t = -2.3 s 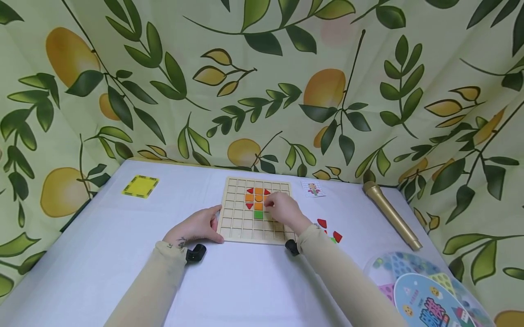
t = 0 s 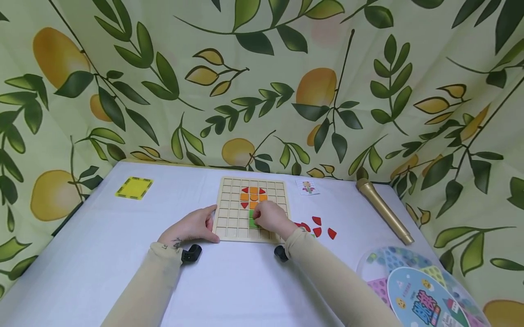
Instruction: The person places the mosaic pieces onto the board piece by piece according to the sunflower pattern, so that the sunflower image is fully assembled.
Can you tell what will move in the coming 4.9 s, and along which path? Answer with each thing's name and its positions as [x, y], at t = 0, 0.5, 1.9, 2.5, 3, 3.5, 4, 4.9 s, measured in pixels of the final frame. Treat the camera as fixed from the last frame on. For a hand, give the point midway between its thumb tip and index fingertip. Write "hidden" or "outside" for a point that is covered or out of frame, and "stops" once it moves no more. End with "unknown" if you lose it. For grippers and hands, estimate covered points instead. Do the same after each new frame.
green square tile: [311, 237] [311, 237] [258, 231] [253, 232] stops
red quarter-circle tile: [317, 221] [317, 221] [317, 221] [317, 221] [315, 220] [314, 219] [309, 215] [265, 215]
right hand: [256, 223] [295, 218] [260, 229] [255, 233] [292, 214] [320, 225] [309, 216] [267, 214]

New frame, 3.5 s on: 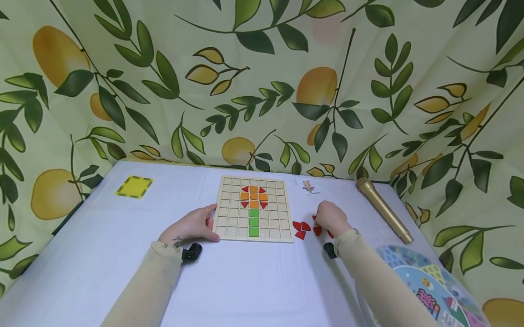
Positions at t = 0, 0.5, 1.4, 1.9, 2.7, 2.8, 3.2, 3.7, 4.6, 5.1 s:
red quarter-circle tile: [314, 218] [309, 214] [265, 214] stops
red quarter-circle tile: [296, 225] [296, 225] hidden hidden [295, 224] [295, 224] [296, 223] [300, 220] [275, 212] [273, 214]
right hand: [321, 224] [309, 215] [267, 213] [266, 214] [299, 228] [299, 229] [300, 229] [303, 228] [277, 211] [274, 213]

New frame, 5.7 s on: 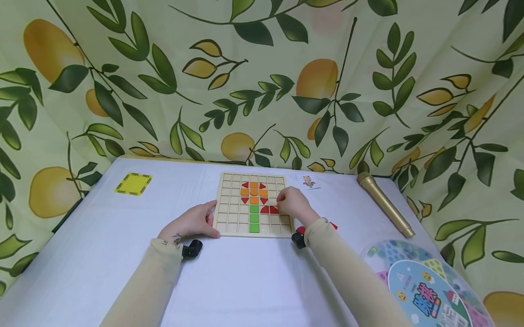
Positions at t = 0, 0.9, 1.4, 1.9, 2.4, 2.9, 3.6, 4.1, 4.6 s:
red quarter-circle tile: [300, 230] [300, 228] [289, 214] [265, 209] [264, 216] stops
right hand: [281, 206] [305, 234] [291, 218] [266, 209] [267, 215] [265, 218] [265, 220] [273, 217] [277, 212]

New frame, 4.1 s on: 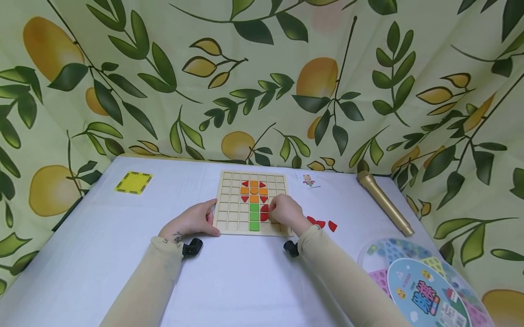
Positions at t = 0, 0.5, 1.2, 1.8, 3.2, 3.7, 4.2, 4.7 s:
red quarter-circle tile: [311, 220] [311, 220] [310, 219] [302, 218] [243, 205] stops
right hand: [273, 216] [277, 211] [317, 226] [304, 223] [245, 202] [243, 204] stops

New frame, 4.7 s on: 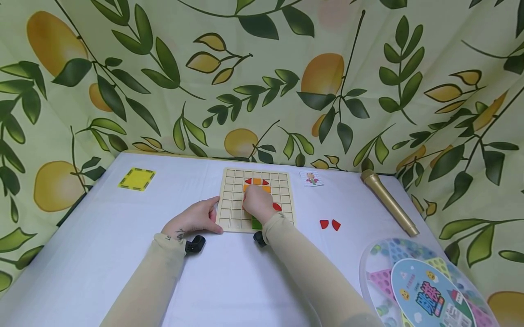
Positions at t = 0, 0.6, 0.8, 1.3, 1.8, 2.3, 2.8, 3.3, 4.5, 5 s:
red quarter-circle tile: [324, 223] [324, 223] [324, 223] [323, 223] [285, 205] [244, 200] [236, 205] stops
red quarter-circle tile: [336, 225] [336, 225] [336, 225] [336, 225] [336, 225] [336, 225] [336, 225] [336, 225] [334, 223] [326, 216]
right hand: [247, 205] [289, 203] [315, 216] [328, 229] [288, 207] [246, 200] [238, 203] [239, 204] [341, 226] [336, 223]

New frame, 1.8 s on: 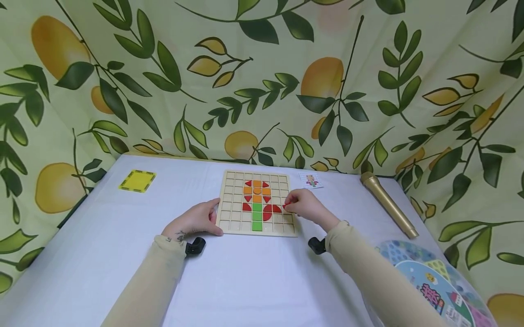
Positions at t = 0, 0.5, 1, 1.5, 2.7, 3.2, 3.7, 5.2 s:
red quarter-circle tile: [285, 207] [244, 202] [237, 207] stops
red quarter-circle tile: [335, 227] [335, 227] [335, 227] [335, 227] [333, 224] [325, 218] [324, 215] [248, 215]
right hand: [288, 209] [246, 202] [239, 205] [239, 206] [341, 228] [336, 225] [333, 220] [254, 214]

